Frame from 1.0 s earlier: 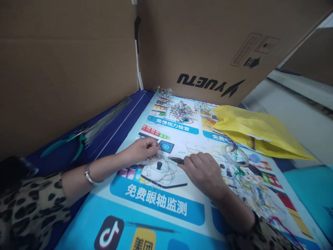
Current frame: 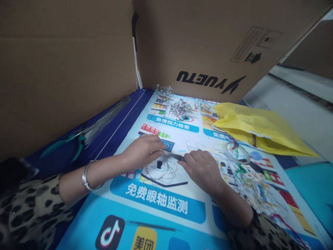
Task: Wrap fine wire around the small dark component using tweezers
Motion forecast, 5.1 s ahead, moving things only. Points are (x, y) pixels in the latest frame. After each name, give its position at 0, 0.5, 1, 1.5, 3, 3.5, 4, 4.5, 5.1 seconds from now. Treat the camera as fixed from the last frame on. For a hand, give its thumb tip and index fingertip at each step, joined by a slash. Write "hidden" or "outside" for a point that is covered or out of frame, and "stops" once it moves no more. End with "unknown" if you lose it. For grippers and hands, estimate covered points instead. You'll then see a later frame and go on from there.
small yellow-handled pliers: (180, 158) (180, 158) (177, 163) (173, 160) (174, 161) stops
left hand: (165, 152)/(167, 150) (165, 154)/(165, 155) (163, 152)/(164, 154) (165, 153)/(164, 152) (163, 155)/(165, 158) (165, 156)/(164, 160) (163, 156)/(164, 159) (163, 155)/(164, 158) (162, 154)/(163, 156)

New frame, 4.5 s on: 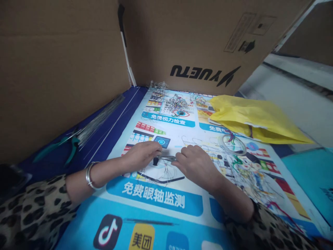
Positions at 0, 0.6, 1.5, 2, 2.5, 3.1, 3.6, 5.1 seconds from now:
small yellow-handled pliers: (171, 158) (171, 158) (169, 161) (169, 161) (169, 160) (169, 160) (178, 173) (177, 166)
right hand: (173, 163)/(180, 162) (174, 163)/(180, 162) (170, 165)/(177, 166) (170, 164)/(177, 166) (170, 164)/(177, 167) (172, 162)/(178, 164) (180, 177)/(186, 179) (179, 170)/(184, 168)

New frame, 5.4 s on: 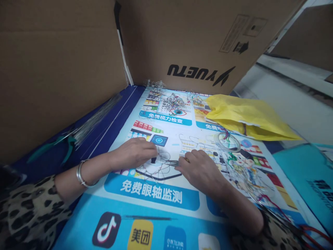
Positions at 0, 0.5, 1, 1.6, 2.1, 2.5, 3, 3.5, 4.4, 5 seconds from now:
small yellow-handled pliers: (174, 163) (174, 163) (174, 164) (170, 160) (169, 160) (168, 159) (168, 158) (168, 158) (168, 159) (171, 159)
left hand: (151, 155)/(155, 157) (151, 158)/(150, 162) (156, 149)/(159, 153) (154, 152)/(158, 154) (153, 152)/(157, 153) stops
right hand: (177, 167)/(182, 165) (177, 167)/(182, 166) (176, 168)/(182, 166) (172, 163)/(178, 163) stops

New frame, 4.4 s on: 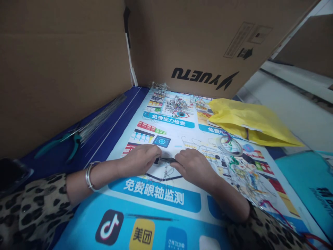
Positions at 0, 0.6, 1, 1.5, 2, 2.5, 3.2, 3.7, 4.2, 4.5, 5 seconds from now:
small yellow-handled pliers: (171, 160) (173, 160) (174, 161) (174, 161) (172, 162) (172, 162) (171, 162) (171, 162) (178, 167) (172, 175) (171, 175)
looped fine silver wire piece: (161, 168) (162, 167) (162, 166) (162, 167) (162, 168) (161, 169) (161, 170) (160, 171) (155, 176) (158, 163) (158, 163)
left hand: (155, 156)/(160, 157) (156, 154)/(161, 155) (156, 154)/(161, 156) (156, 153)/(161, 156) (155, 155)/(161, 159) (155, 156)/(161, 159) (156, 156)/(161, 159) (158, 155)/(161, 157) (161, 155)/(161, 158) (155, 148)/(155, 150) (158, 147)/(155, 143)
right hand: (173, 164)/(178, 165) (174, 163)/(180, 164) (175, 164)/(180, 165) (175, 165)/(180, 166) (174, 164)/(178, 166) (174, 166)/(178, 168) (173, 165)/(178, 167) (173, 165)/(178, 166) (179, 172)/(185, 174) (173, 180)/(180, 179) (174, 179)/(174, 170)

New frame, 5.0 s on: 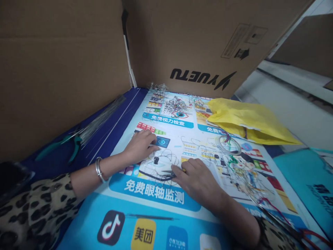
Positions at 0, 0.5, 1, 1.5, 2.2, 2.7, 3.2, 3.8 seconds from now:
small yellow-handled pliers: (171, 175) (171, 174) (176, 175) (185, 162) hidden hidden hidden hidden
looped fine silver wire piece: (158, 163) (157, 164) (168, 169) (161, 168) stops
left hand: (158, 147)/(154, 144) (156, 143)/(160, 140) (165, 178)/(171, 157) (159, 162)/(160, 143) (156, 169)/(156, 148) (154, 169)/(156, 148) (153, 168)/(157, 148) (150, 158)/(153, 138)
right hand: (174, 179)/(174, 169) (173, 178)/(173, 168) (178, 177)/(177, 168) (187, 161)/(184, 153) (172, 165)/(168, 156) (172, 164)/(173, 161) (176, 160)/(174, 158) (177, 158)/(174, 152)

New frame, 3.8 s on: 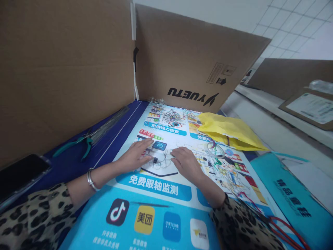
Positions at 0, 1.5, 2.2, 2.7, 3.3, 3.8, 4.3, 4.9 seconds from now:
left hand: (151, 157)/(154, 141) (156, 163)/(161, 148) (156, 162)/(155, 147) (151, 145)/(150, 136) (145, 162)/(155, 149) (146, 159)/(156, 145) (141, 161)/(149, 163) (148, 155)/(154, 143)
right hand: (173, 159)/(170, 154) (166, 155)/(162, 147) (165, 156)/(164, 145) (168, 154)/(165, 147) (164, 164)/(159, 149) (166, 160)/(161, 148) (164, 161)/(161, 157) (160, 156)/(158, 144)

